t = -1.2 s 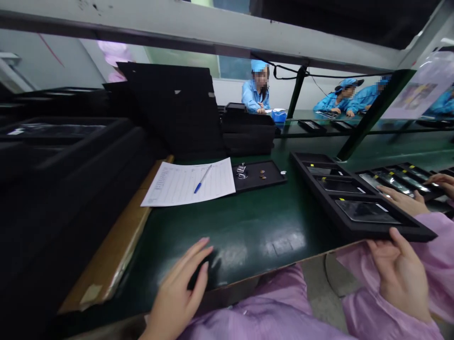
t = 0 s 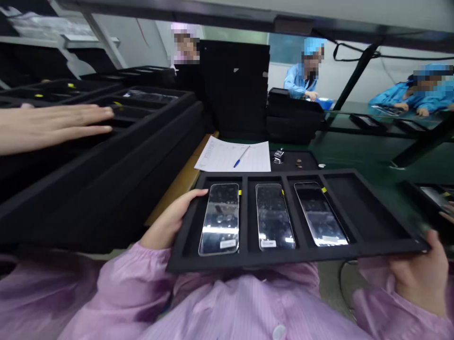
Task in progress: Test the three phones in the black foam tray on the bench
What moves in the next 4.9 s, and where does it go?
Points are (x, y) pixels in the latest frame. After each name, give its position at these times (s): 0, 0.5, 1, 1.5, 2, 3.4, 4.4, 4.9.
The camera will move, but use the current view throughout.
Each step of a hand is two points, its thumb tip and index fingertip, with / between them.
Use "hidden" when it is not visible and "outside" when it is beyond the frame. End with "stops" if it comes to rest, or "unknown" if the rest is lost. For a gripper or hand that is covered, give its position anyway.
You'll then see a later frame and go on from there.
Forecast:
black foam tray: (291, 217) (269, 216) stops
phone with yellow tab: (221, 218) (209, 212) stops
phone with yellow tab: (274, 216) (250, 215) stops
phone with yellow tab: (320, 214) (286, 214) stops
left hand: (208, 193)/(213, 197) (218, 205)/(219, 188) (227, 203)/(228, 185) (223, 206)/(233, 193) (222, 205)/(235, 194) (255, 196)/(246, 164) (198, 213)/(207, 200) (193, 215)/(203, 206)
right hand: (418, 229)/(402, 223) (328, 227)/(327, 214) (287, 198)/(286, 193) (297, 209)/(299, 192) (291, 224)/(299, 206) (288, 220)/(304, 202) (264, 221)/(270, 204) (269, 226)/(269, 211)

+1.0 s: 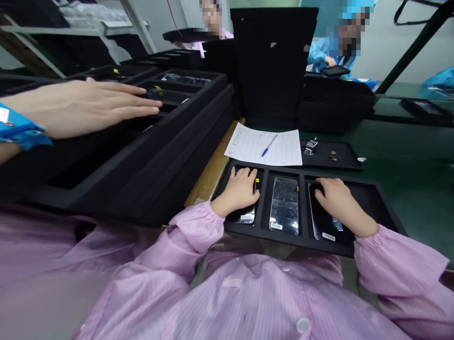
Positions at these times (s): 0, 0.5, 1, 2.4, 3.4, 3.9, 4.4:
left hand: (257, 190)/(257, 173) (252, 192)/(261, 181) (251, 192)/(263, 182) (289, 186)/(280, 152) (232, 198)/(240, 186) (229, 199)/(236, 191) (237, 205)/(242, 209)
right hand: (320, 190)/(318, 185) (331, 203)/(334, 186) (326, 218)/(335, 201) (325, 214)/(343, 196) (297, 212)/(302, 195) (303, 217)/(302, 203) (298, 228)/(289, 221)

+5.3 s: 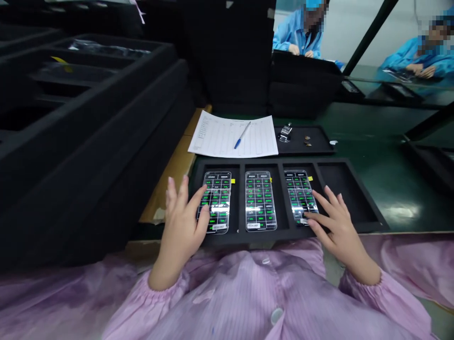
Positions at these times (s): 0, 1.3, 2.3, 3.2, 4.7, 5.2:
phone with yellow tab: (216, 201) (216, 201) (216, 201) (198, 210) (216, 197) (210, 211)
small metal plug: (309, 144) (309, 144) (305, 142) (295, 212) hidden hidden
left hand: (205, 207)/(211, 186) (192, 240)/(204, 220) (210, 167)/(216, 175) (186, 183)/(207, 183) (224, 197)/(213, 178) (230, 194)/(223, 171)
right hand: (308, 220)/(303, 214) (260, 225)/(249, 213) (303, 143)/(306, 142) (299, 220)/(301, 221) (278, 200)/(276, 198) (294, 140)/(296, 140)

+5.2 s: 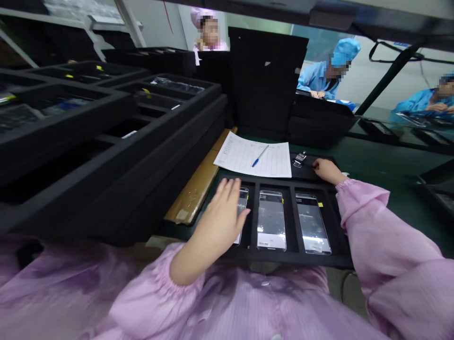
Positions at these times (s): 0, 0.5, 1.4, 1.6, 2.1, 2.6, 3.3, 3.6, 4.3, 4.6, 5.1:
phone with yellow tab: (271, 220) (271, 220) (278, 215) (287, 197) (291, 197) (294, 190) (296, 195) (298, 202) (279, 220) (302, 243) (302, 243)
small metal plug: (314, 167) (325, 226) (323, 228) (309, 242) (310, 238) (313, 232) (311, 237) (313, 245) hidden hidden hidden
small metal plug: (320, 165) (320, 165) (320, 165) (320, 165) (320, 165) (320, 165) (320, 165) (320, 165) (320, 165) (318, 162) (340, 160)
left hand: (248, 206)/(244, 185) (268, 193)/(270, 195) (281, 210)/(282, 196) (279, 191)/(280, 185) (283, 187)/(279, 181) (285, 183)/(277, 175) (286, 186)/(277, 179) (289, 193)/(279, 181) (278, 211)/(272, 190) (307, 241)/(298, 202) (312, 204)/(304, 198)
right hand: (308, 166)/(309, 166) (322, 220)/(317, 224) (319, 230)/(321, 232) (306, 242)/(311, 250) (306, 238)/(313, 249) (308, 235)/(306, 238) (308, 240)/(307, 243) (306, 239)/(306, 231) (325, 169)/(323, 170) (313, 162)/(314, 162) (344, 163)/(338, 161)

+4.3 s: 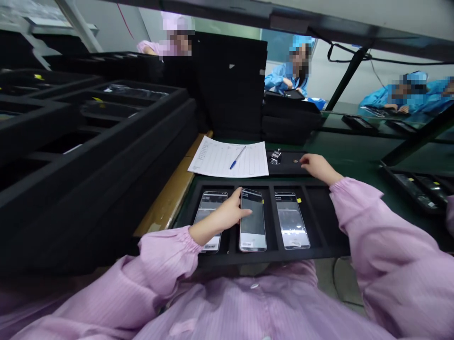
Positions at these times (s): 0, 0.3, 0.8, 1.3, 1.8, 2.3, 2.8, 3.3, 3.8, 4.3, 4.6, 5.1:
phone with yellow tab: (292, 219) (292, 219) (292, 219) (292, 219) (303, 218) (305, 200) (304, 193) (308, 198) (316, 211) (302, 219) (329, 230) (301, 225)
small metal plug: (296, 161) (294, 158) (310, 155) (325, 201) (346, 201) (324, 238) (321, 237) (318, 241) hidden hidden hidden hidden
left hand: (255, 211)/(250, 190) (280, 236)/(273, 199) (289, 199)/(283, 194) (297, 201)/(290, 205) (301, 226)/(302, 215) (299, 202)/(301, 196) (303, 198)/(300, 188) (308, 204)/(304, 196) (307, 210)/(311, 207) (301, 222)/(299, 213) (309, 222)/(317, 222) (307, 229)/(298, 213)
right hand: (300, 165)/(298, 165) (289, 159)/(290, 159) (312, 157)/(307, 156) (324, 204)/(322, 208) (340, 204)/(340, 208) (317, 235)/(320, 247) (313, 233)/(315, 243) (311, 232)/(314, 224) (319, 240)/(318, 233) (338, 239)/(332, 235) (345, 245)/(350, 233) (386, 253)/(356, 235)

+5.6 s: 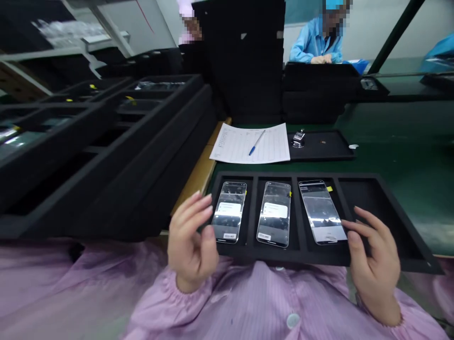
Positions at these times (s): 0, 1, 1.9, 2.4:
left hand: (208, 227)/(213, 210) (211, 211)/(214, 195) (214, 205)/(215, 189) (215, 205)/(216, 189)
right hand: (349, 234)/(342, 225) (287, 222)/(282, 203) (328, 204)/(329, 192) (265, 229)/(281, 199)

